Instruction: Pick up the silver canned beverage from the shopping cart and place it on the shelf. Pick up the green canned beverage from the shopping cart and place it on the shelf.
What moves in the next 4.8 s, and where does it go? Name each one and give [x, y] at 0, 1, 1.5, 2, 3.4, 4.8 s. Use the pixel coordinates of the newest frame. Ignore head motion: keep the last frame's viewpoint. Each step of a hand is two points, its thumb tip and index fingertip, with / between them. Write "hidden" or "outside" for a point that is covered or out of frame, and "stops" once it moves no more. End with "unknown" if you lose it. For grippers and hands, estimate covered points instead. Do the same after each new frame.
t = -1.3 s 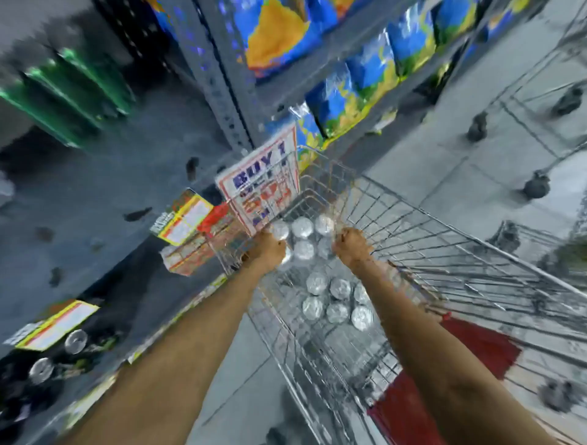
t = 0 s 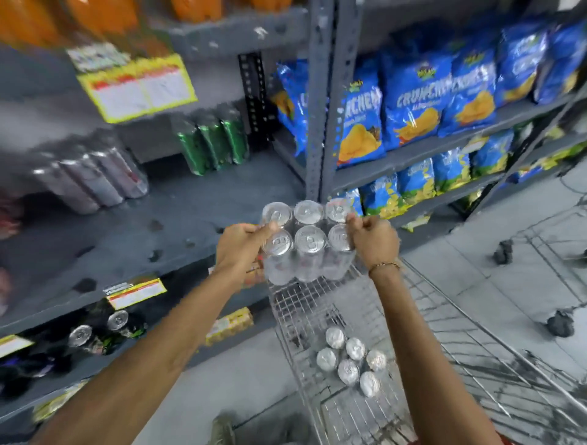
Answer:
six-pack of silver cans: [307, 240] [65, 236] [69, 234] [61, 237] stops
six-pack of green cans: [351, 362] [351, 362] [351, 362] [351, 362] [350, 319] [206, 181]
left hand: [279, 221]/[269, 244] outside/[3, 262] outside [208, 260]/[211, 263] [331, 301]/[313, 307] [172, 176]/[176, 192]
right hand: [352, 210]/[356, 236] [83, 181]/[96, 199] [97, 186]/[102, 192] [234, 244]/[232, 244] [382, 317]/[376, 331] [227, 145]/[238, 158]

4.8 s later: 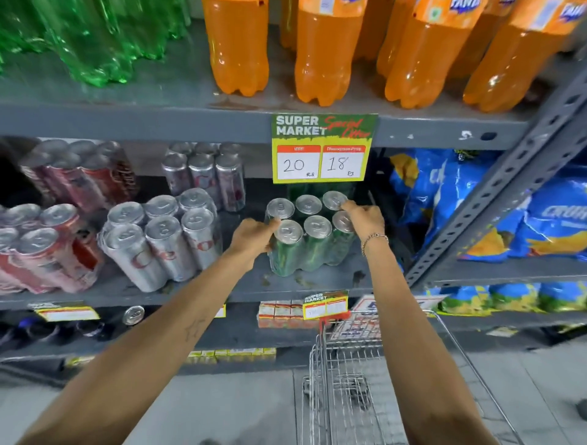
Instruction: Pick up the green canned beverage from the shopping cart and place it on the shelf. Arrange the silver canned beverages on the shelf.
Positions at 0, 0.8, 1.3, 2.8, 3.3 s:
six-pack of silver cans: [163, 239] [163, 239] [163, 239] [171, 238] [188, 239]
six-pack of green cans: [310, 233] [318, 230] [337, 244] [331, 248] [331, 248]
left hand: [280, 217]/[277, 232] [271, 229]/[289, 231] [288, 238]/[301, 239] [104, 243]/[142, 234] [125, 234]/[154, 236]
right hand: [341, 201]/[348, 219] [358, 220]/[344, 223] [375, 242]/[360, 245] [218, 211]/[203, 215] [231, 226]/[211, 230]

